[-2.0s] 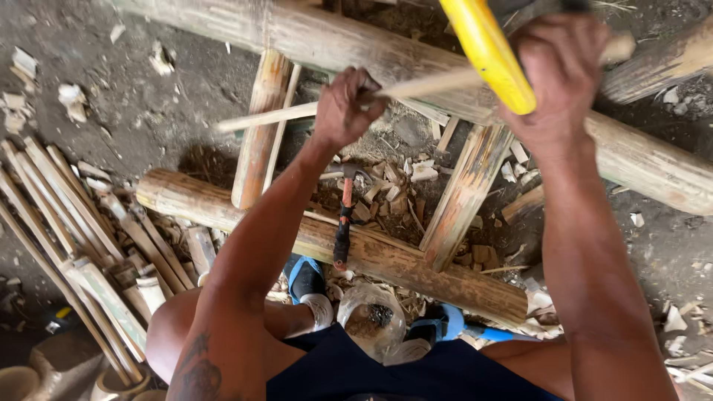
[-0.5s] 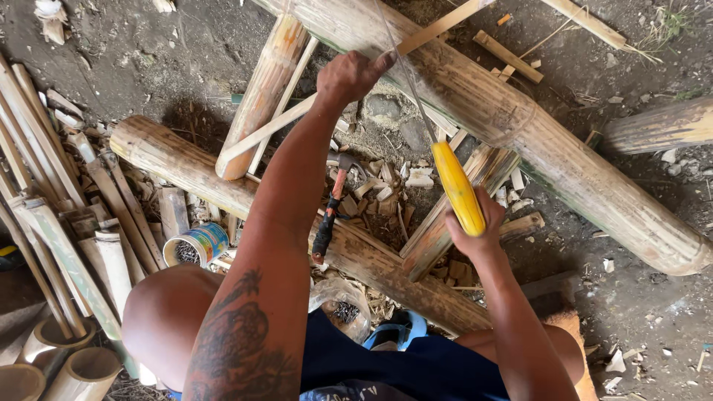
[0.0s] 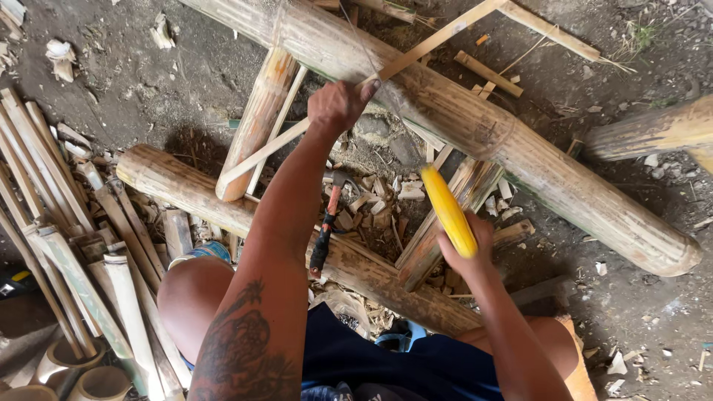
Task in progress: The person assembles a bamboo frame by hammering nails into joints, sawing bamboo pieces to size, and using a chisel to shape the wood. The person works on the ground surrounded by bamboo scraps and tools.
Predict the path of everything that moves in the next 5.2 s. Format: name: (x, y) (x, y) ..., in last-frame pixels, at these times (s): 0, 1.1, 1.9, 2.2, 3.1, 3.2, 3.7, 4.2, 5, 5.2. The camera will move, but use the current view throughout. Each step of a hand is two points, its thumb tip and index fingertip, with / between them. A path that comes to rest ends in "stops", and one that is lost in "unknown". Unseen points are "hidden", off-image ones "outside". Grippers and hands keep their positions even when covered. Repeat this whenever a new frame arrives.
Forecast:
hand saw with yellow handle: (436, 185) (408, 124) (457, 206) (407, 120) (426, 171) (432, 175) (450, 206) (440, 186) (428, 161) (416, 161)
thin flat bamboo strip: (362, 86) (354, 86) (353, 85) (302, 124) (314, 120) (304, 113) (305, 114) (301, 116) (294, 93) (315, 102)
left hand: (376, 84)/(361, 87) (373, 80)/(352, 81) (373, 76)/(352, 76) (372, 78)/(351, 79) (365, 69)/(339, 93) (364, 75)/(336, 99) (366, 72)/(344, 75) (363, 73)/(343, 79) (229, 97)/(228, 100) (264, 124)/(272, 117)
right hand: (442, 222)/(444, 220) (418, 175)/(424, 175) (460, 233)/(462, 222) (419, 166)/(424, 165) (433, 210)/(437, 208) (437, 216)/(440, 217) (456, 239)/(457, 234) (449, 214)/(449, 208) (436, 216)/(438, 211) (422, 209)/(426, 208)

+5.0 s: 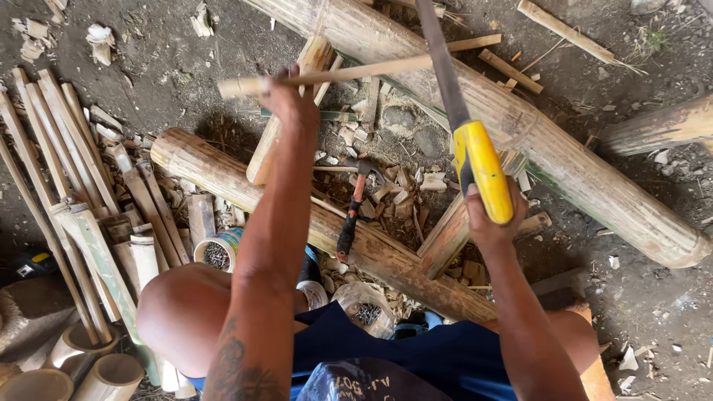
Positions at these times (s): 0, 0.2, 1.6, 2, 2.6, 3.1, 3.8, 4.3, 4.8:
hand saw with yellow handle: (468, 134) (452, 137) (476, 188) (468, 169) (453, 123) (457, 102) (458, 131) (469, 198) (466, 189)
thin flat bamboo strip: (329, 76) (347, 86) (341, 102) (343, 98) (337, 113) (372, 120) (401, 63) (404, 55) (403, 56)
left hand: (269, 76)/(265, 81) (299, 105)/(304, 100) (407, 62)/(379, 70) (405, 65)/(378, 66) (386, 62)/(372, 76) (372, 136)/(360, 129) (395, 62)/(381, 84) (397, 56)/(381, 77) (395, 57)/(374, 85)
right hand: (474, 187)/(476, 182) (456, 184)/(460, 183) (481, 215)/(489, 204) (476, 202)/(480, 196) (461, 164)/(466, 155) (458, 151)/(462, 148) (464, 176)/(467, 171) (476, 234)/(481, 229) (472, 211)/(475, 200)

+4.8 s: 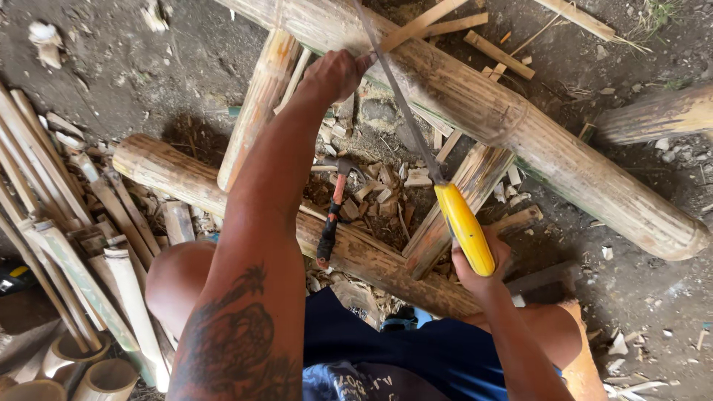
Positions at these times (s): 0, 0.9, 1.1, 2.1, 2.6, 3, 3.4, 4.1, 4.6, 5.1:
hand saw with yellow handle: (449, 197) (518, 129) stops
claw hammer with orange and black handle: (336, 203) (336, 203) (339, 204) (384, 284) (383, 285) (388, 287) (383, 286) (239, 288) (216, 282) (219, 302)
thin flat bamboo strip: (379, 49) (307, 78) (299, 93) (317, 231) (316, 226) (314, 234) (315, 231) (320, 239) (322, 246) (335, 249)
left hand: (370, 52)/(349, 82) (304, 87)/(310, 64) (290, 105)/(298, 86) (345, 319)/(347, 312) (358, 310)/(361, 305) (237, 194)/(237, 186) (249, 198)/(248, 194) (250, 200)/(249, 197) (246, 206)/(248, 201) (256, 209)/(253, 199)
right hand: (453, 225)/(456, 213) (387, 192)/(397, 171) (327, 195)/(346, 177) (375, 273)/(384, 258) (376, 273)/(382, 260) (383, 277)/(389, 264) (381, 279)/(387, 266) (268, 277)/(268, 251) (253, 270)/(237, 251) (258, 283)/(247, 270)

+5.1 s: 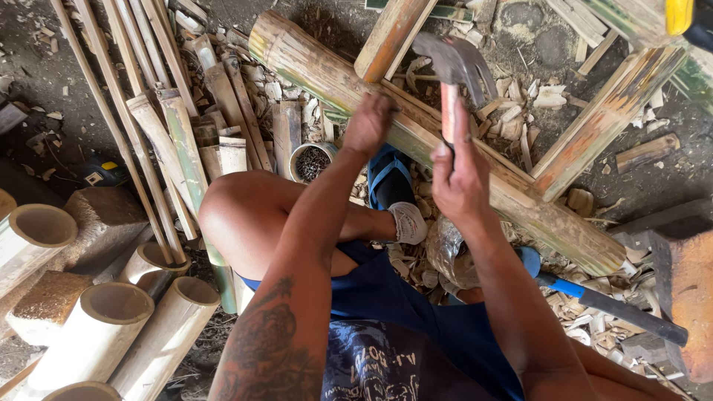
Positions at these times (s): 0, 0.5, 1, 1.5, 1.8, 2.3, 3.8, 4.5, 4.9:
claw hammer with orange and black handle: (451, 123) (516, 191) (517, 201) (516, 190) (526, 175) (515, 166) (516, 205) (527, 228) (495, 198)
thin flat bamboo strip: (474, 154) (529, 189) (538, 192) (536, 192) (483, 167) (477, 162) (475, 162) (472, 165) (466, 160)
left hand: (387, 108)/(384, 97) (464, 152)/(466, 150) (469, 162)/(471, 152) (465, 159)/(468, 154) (424, 135)/(428, 129) (470, 258)/(476, 252) (472, 163)/(475, 159) stops
right hand: (445, 143)/(462, 107) (506, 210)/(530, 176) (504, 219)/(528, 185) (505, 208)/(526, 184) (512, 184)/(518, 185) (500, 178)/(507, 175) (509, 223)/(518, 208) (514, 229)/(523, 216) (489, 216)/(499, 208)

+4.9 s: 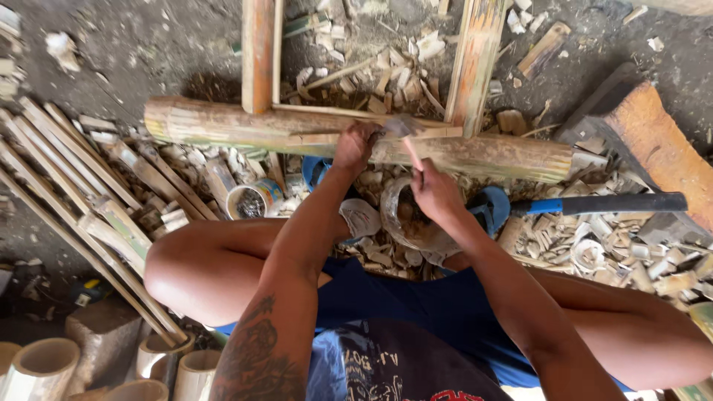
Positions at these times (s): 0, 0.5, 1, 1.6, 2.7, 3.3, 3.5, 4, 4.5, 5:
claw hammer with orange and black handle: (414, 157) (411, 121) (405, 126) (405, 126) (419, 145) (418, 156) (435, 138) (464, 24) outside hidden
thin flat bamboo strip: (377, 136) (329, 135) (321, 137) (322, 136) (316, 140) (314, 141) (316, 141) (332, 70) outside hidden
left hand: (380, 135)/(382, 132) (316, 134)/(324, 133) (420, 222)/(420, 219) (419, 193)/(421, 190) (387, 130)/(383, 122) (384, 132)/(382, 124) (388, 139)/(387, 127) (415, 15)/(413, 9) outside unknown
right hand: (417, 175)/(423, 164) (407, 140)/(414, 129) (403, 141)/(408, 132) (402, 141)/(409, 134) (424, 164)/(428, 156) (425, 167)/(429, 154) (432, 157)/(439, 147) (461, 38)/(461, 29) outside unknown

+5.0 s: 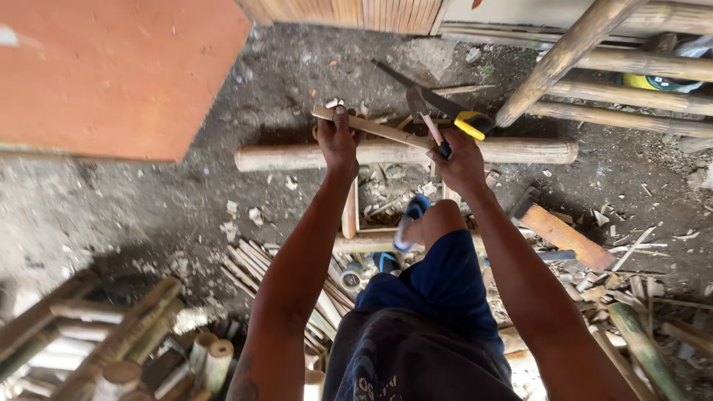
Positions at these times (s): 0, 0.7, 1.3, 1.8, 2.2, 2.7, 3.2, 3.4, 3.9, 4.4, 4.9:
claw hammer with orange and black handle: (437, 135) (563, 112) (508, 225) (386, 199) (381, 195) (391, 186) (364, 208) (353, 202) (346, 213) (362, 197) (362, 214)
thin flat bamboo strip: (375, 128) (551, 47) (581, 192) (412, 186) (392, 181) (402, 175) stops
left hand: (340, 111)/(340, 109) (553, 28)/(554, 25) (531, 180)/(533, 200) (404, 185)/(413, 205) (396, 183)/(391, 191) (406, 175)/(404, 178) (405, 174)/(403, 175) (405, 178)/(404, 179) (405, 178)/(404, 179) (405, 177)/(404, 177) (375, 153)/(385, 181)
right hand: (429, 153)/(439, 139) (541, 112)/(543, 114) (510, 199)/(502, 216) (389, 181)/(385, 191) (384, 184)/(379, 191) (392, 176)/(390, 184) (362, 201)/(361, 205) (353, 201)/(349, 201) (347, 211)/(346, 218) (364, 200)/(363, 198) (361, 209)/(362, 210)

